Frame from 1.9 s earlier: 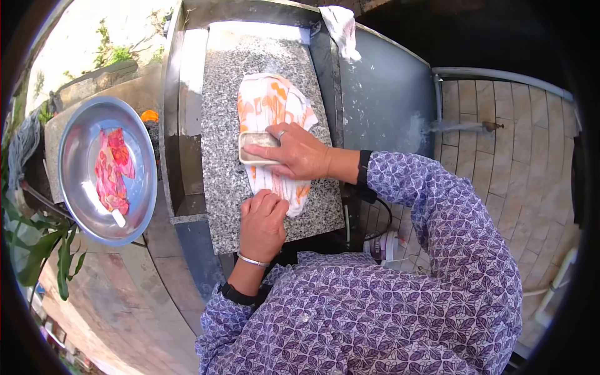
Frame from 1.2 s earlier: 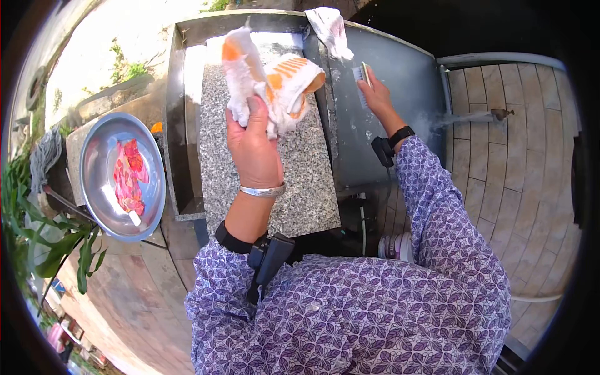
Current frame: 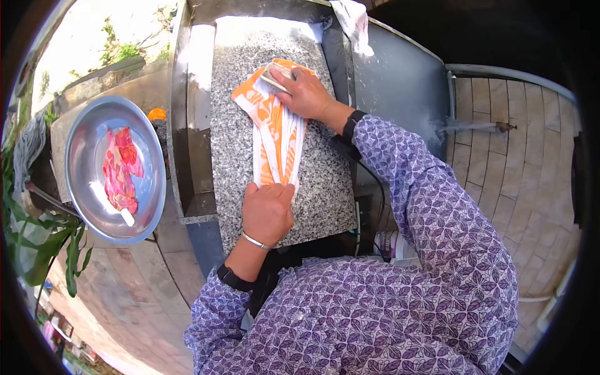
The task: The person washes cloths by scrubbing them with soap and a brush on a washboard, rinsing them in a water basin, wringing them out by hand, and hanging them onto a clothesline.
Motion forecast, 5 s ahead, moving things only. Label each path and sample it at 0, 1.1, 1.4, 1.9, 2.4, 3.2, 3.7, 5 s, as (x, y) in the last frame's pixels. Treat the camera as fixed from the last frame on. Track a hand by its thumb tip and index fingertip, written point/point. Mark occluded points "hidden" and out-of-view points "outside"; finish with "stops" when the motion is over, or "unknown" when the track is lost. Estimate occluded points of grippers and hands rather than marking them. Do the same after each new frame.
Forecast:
orange and white towel: (277, 129) (271, 122) (269, 147) (265, 160) (266, 133) (267, 155) (272, 149) (419, 104)
scrub brush: (277, 78) (242, 161) (283, 65) (256, 111) (248, 180) (280, 70) (291, 40) (323, 39)
left hand: (284, 203)/(292, 189) (250, 201)/(254, 196) (245, 215)/(253, 215) (243, 227)/(250, 236) (244, 238)/(251, 250) (243, 249)/(251, 252) (244, 247)/(241, 252) (396, 109)/(398, 108)
right hand: (282, 98)/(276, 76) (262, 152)/(245, 123) (281, 88)/(279, 67) (265, 139)/(251, 112) (266, 146)/(251, 120) (281, 98)/(275, 76) (288, 50)/(281, 32) (438, 143)/(440, 139)

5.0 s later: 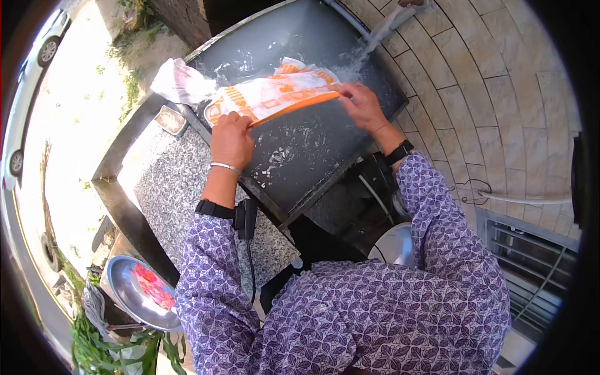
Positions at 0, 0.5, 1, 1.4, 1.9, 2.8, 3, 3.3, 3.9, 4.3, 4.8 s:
orange and white towel: (272, 94) (295, 110) (332, 62) (292, 109) (272, 105) (292, 121) (298, 109) (270, 123) (266, 135) (284, 112) (298, 116)
left hand: (248, 130)/(249, 126) (267, 140)/(264, 136) (268, 45)/(270, 50) (273, 134)/(271, 137) (265, 97)/(257, 95) (270, 110)/(283, 108) (279, 111)/(286, 109) (260, 107)/(277, 100) (260, 114)/(272, 110) (267, 112)/(277, 111) (273, 121)/(274, 120)
right hand: (342, 100)/(340, 92) (337, 123)/(335, 120) (398, 54)/(398, 56) (337, 98)/(340, 96) (276, 100)/(273, 99) (291, 98)/(294, 98) (308, 80)/(301, 85) (275, 110)/(274, 109) (275, 122)/(270, 121) (297, 93)/(293, 97) (314, 90)/(314, 92)

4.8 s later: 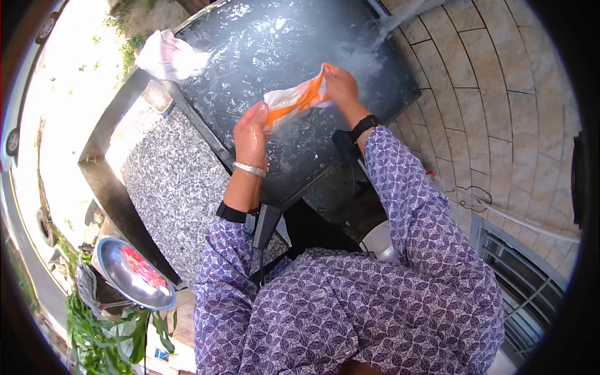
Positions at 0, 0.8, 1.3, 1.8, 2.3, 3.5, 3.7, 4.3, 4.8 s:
orange and white towel: (297, 98) (288, 87) (300, 102) (323, 27) (292, 72) (287, 89) (295, 102) (299, 172) (215, 177)
left hand: (266, 106)/(269, 103) (252, 108)/(242, 92) (258, 119)/(258, 115) outside (245, 121)/(249, 116) (261, 98)/(254, 97) (290, 72)/(287, 59) (324, 237)/(335, 223) (185, 142)/(185, 130)
right hand: (319, 70)/(318, 72) (332, 69)/(333, 69) (334, 87)/(336, 89) (443, 8)/(436, 7) (352, 97)/(353, 94) (341, 139)/(338, 131) (326, 136)/(321, 130) (296, 133)/(276, 133) (232, 167)/(206, 169)

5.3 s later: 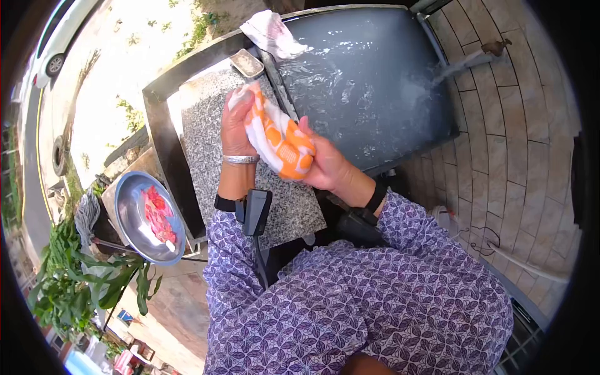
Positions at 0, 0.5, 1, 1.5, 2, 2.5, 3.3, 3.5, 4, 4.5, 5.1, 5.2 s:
orange and white towel: (277, 136) (254, 148) (257, 153) (238, 152) (225, 172) (208, 216) (223, 324) (227, 334) (230, 346) (225, 372) outside outside
left hand: (243, 95)/(250, 87) (251, 120)/(250, 117) (217, 127)/(259, 109) (212, 110)/(213, 111) (215, 148)/(212, 146) (181, 209)/(181, 200) (211, 325)/(212, 321) (219, 335)/(223, 330) (225, 347)/(227, 344) outside/(222, 370) outside outside
right hand: (304, 120)/(270, 127) (260, 167)/(266, 157) (267, 145)/(242, 153) (249, 160)/(229, 167) (231, 196)/(236, 192) (218, 232)/(209, 217) (231, 334)/(220, 328) (230, 342)/(224, 340) (229, 351)/(226, 349) (227, 374)/(228, 371) outside outside

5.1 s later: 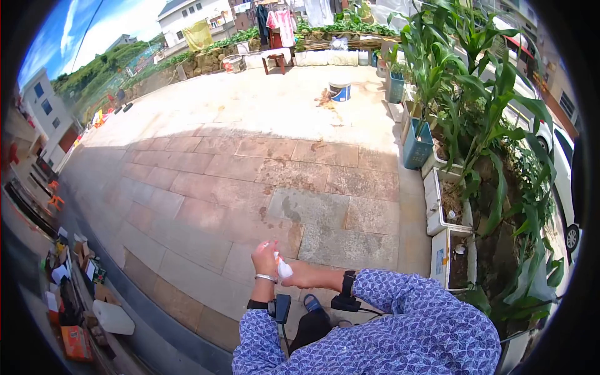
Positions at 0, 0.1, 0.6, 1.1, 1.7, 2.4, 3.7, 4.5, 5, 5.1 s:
orange and white towel: (283, 268) (276, 238) (280, 158) (283, 114) (270, 79) (249, 57) (240, 38) (233, 55) (231, 36) (233, 32)
left hand: (273, 240)/(275, 240) (270, 216)/(272, 215) (281, 146)/(282, 147) (279, 109)/(277, 113) (267, 76)/(269, 74) (250, 58)/(249, 58) (235, 42)/(236, 43) (226, 55)/(226, 55) (222, 41)/(222, 41) (224, 38)/(224, 37)
right hand: (282, 282)/(283, 275) (277, 252)/(276, 245) (283, 160)/(284, 158) (284, 113)/(287, 111) (270, 76)/(268, 79) (250, 55)/(249, 56) (242, 34)/(242, 33) (239, 53)/(240, 54) (238, 32)/(238, 32) (239, 27)/(239, 28)

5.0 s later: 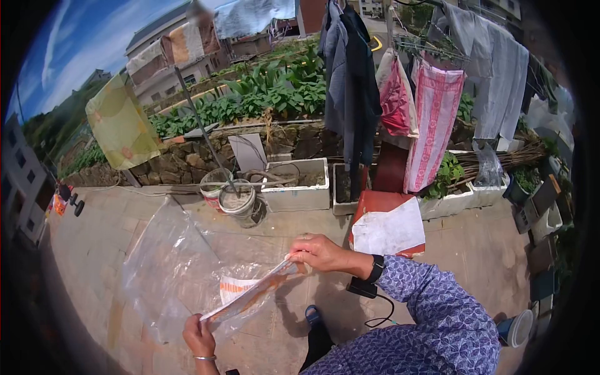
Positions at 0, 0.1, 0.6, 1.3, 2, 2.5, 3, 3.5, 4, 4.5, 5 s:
orange and white towel: (251, 292) (250, 244) (301, 65) (336, 98) (298, 105) (314, 122) (304, 128) (316, 85) (397, 57) (408, 27) (394, 12)
dark teal garment on hanger: (364, 80) (364, 80) (364, 80) (364, 80) (366, 37) (370, 63) (379, 60) (364, 53) stops
left hand: (204, 321)/(202, 319) (195, 284)/(195, 280) (221, 70)/(223, 68) (326, 90)/(328, 94) (292, 95)/(293, 95) (296, 105)/(297, 104) (290, 114)/(292, 115) (300, 73)/(297, 80) (385, 45)/(379, 50) outside outside
right hand: (295, 256)/(293, 255) (294, 206)/(294, 207) (372, 30)/(370, 27) (339, 46)/(336, 41) (359, 12)/(362, 14) (361, 16)/(363, 16) (368, 16)/(373, 18) (362, 40)/(358, 35) (398, 60)/(391, 45) (474, 24)/(472, 19) outside

